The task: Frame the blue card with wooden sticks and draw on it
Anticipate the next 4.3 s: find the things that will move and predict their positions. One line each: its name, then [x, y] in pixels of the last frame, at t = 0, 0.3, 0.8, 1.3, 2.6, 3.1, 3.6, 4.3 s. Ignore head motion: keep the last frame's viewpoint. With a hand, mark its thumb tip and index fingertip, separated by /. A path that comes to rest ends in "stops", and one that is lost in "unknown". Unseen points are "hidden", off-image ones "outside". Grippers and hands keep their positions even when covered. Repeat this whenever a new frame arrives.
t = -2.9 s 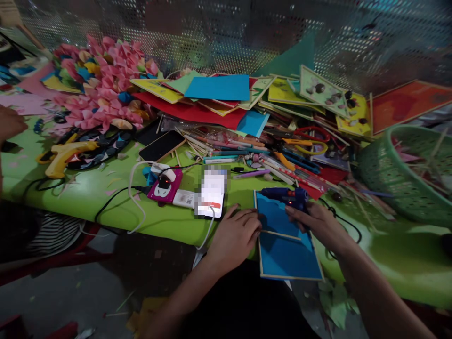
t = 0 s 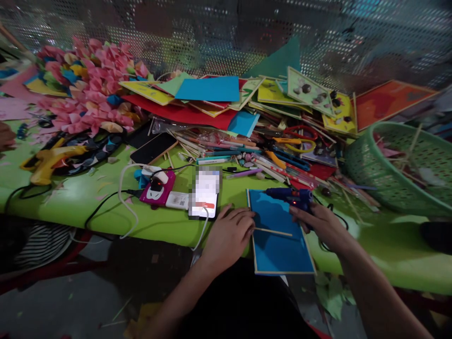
dark blue hot glue gun: [297, 199] [303, 200] [313, 200] [303, 200] [310, 202] [308, 202] [328, 204] [323, 204]
right hand: [288, 206]/[295, 221] [291, 207]/[299, 222] [301, 209]/[310, 225] [293, 208]/[302, 222] [300, 210]/[307, 223] [298, 209]/[306, 223] [316, 212]/[321, 226] [311, 211]/[317, 225]

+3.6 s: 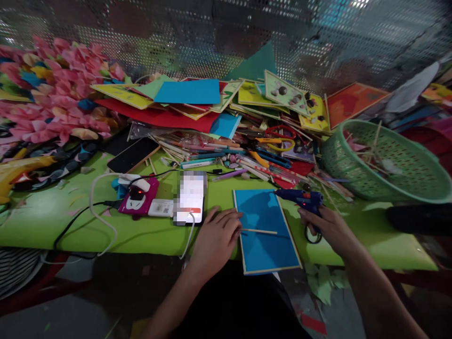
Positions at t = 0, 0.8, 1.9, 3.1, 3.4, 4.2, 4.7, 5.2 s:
dark blue hot glue gun: [308, 200] [304, 199] [307, 199] [298, 199] [303, 200] [299, 200] [314, 201] [311, 200]
right hand: [298, 208]/[304, 221] [293, 208]/[300, 220] [297, 206]/[299, 217] [289, 206]/[296, 218] [293, 207]/[300, 220] [287, 207]/[295, 220] [301, 207]/[302, 218] [298, 206]/[300, 216]

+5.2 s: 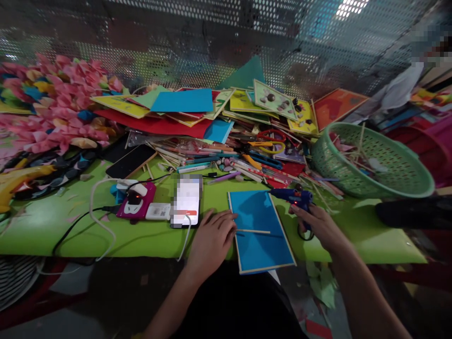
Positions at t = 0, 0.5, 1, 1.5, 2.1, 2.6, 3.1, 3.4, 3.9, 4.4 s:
dark blue hot glue gun: [299, 199] [302, 201] [376, 210] [367, 219] [375, 207] stops
thin wooden stick: [253, 232] [253, 231] [252, 228] [259, 203] [257, 189] [249, 192] [245, 193] [245, 194] [250, 193] [251, 193]
left hand: [234, 230]/[237, 232] [234, 230]/[237, 232] [233, 227]/[235, 230] [240, 206]/[241, 208] [250, 187]/[251, 188] [227, 183]/[231, 183] [227, 188]/[230, 188] [231, 192]/[233, 192] stops
right hand: [290, 206]/[293, 216] [293, 207]/[295, 217] [366, 210]/[346, 217] [369, 219]/[378, 235] [265, 187]/[261, 187] [262, 191]/[258, 192] [254, 192]/[251, 193] [254, 192]/[250, 193] [280, 181]/[273, 181] [279, 195]/[268, 193]

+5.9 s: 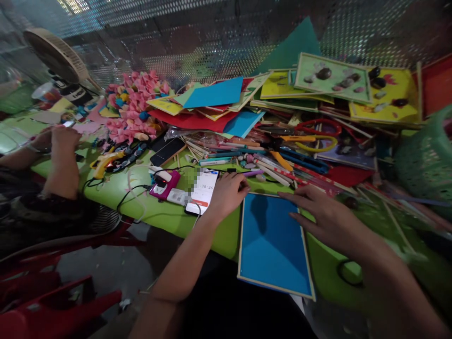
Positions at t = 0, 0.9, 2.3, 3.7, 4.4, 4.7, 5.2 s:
thin wooden stick: [268, 194] [263, 194] [266, 195] [271, 195] [269, 195] [253, 195] [250, 196]
left hand: [246, 188]/[246, 188] [242, 171]/[242, 174] [249, 188]/[251, 190] [247, 189]/[248, 190] [247, 192]/[246, 192] [236, 201]/[237, 199] [227, 224]/[231, 206]
right hand: [291, 210]/[278, 195] [270, 211]/[265, 196] [276, 208]/[271, 196] [300, 202]/[304, 208] [294, 209]/[302, 215] [285, 208]/[280, 198] [293, 225]/[290, 214]

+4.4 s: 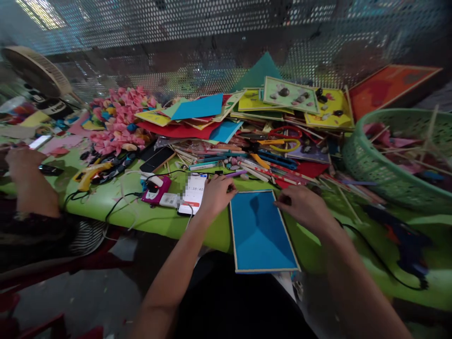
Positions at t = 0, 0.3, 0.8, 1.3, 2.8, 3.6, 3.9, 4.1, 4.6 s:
blue card with stick border: [261, 230] [259, 230] [258, 230] [264, 223] [260, 221] [261, 222] [260, 221] [262, 221] [258, 218]
thin wooden stick: [253, 191] [239, 192] [237, 194] [234, 199] [233, 200] [226, 211] [225, 213] [227, 213] [223, 212]
left hand: [234, 190]/[233, 191] [225, 199]/[226, 197] [219, 221]/[221, 204] [224, 230]/[228, 215] [224, 229]/[226, 211] [238, 229]/[233, 197] [233, 239]/[239, 192] [230, 243]/[242, 194] [227, 240]/[237, 194]
right hand: [274, 201]/[281, 205] [267, 201]/[262, 193] [274, 214]/[272, 206] [278, 198]/[270, 192] [275, 214]/[266, 198] [278, 216]/[276, 194] [279, 238]/[284, 204] [277, 244]/[284, 206] [271, 240]/[271, 199]

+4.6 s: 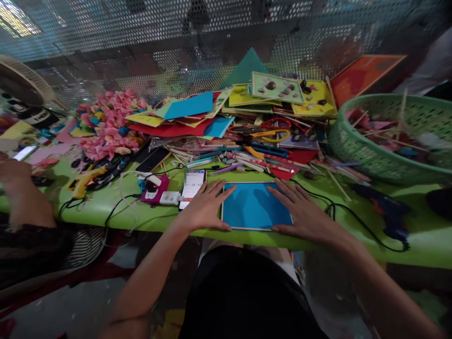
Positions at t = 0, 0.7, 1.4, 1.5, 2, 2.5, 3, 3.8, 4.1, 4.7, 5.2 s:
left hand: [230, 231]/[235, 186] [233, 233]/[238, 187] [233, 209]/[223, 178] [235, 208]/[225, 178] [235, 207]/[226, 182] [240, 229]/[237, 185] [240, 228]/[237, 184] [233, 219]/[226, 191] [234, 218]/[228, 192] [222, 229]/[219, 205] [229, 238]/[226, 214]
right hand: [271, 226]/[267, 187] [271, 231]/[264, 187] [286, 214]/[289, 182] [284, 213]/[288, 182] [284, 211]/[284, 184] [277, 231]/[268, 185] [275, 230]/[263, 186] [287, 223]/[286, 192] [285, 223]/[283, 194] [261, 224]/[256, 185] [244, 225]/[235, 185]

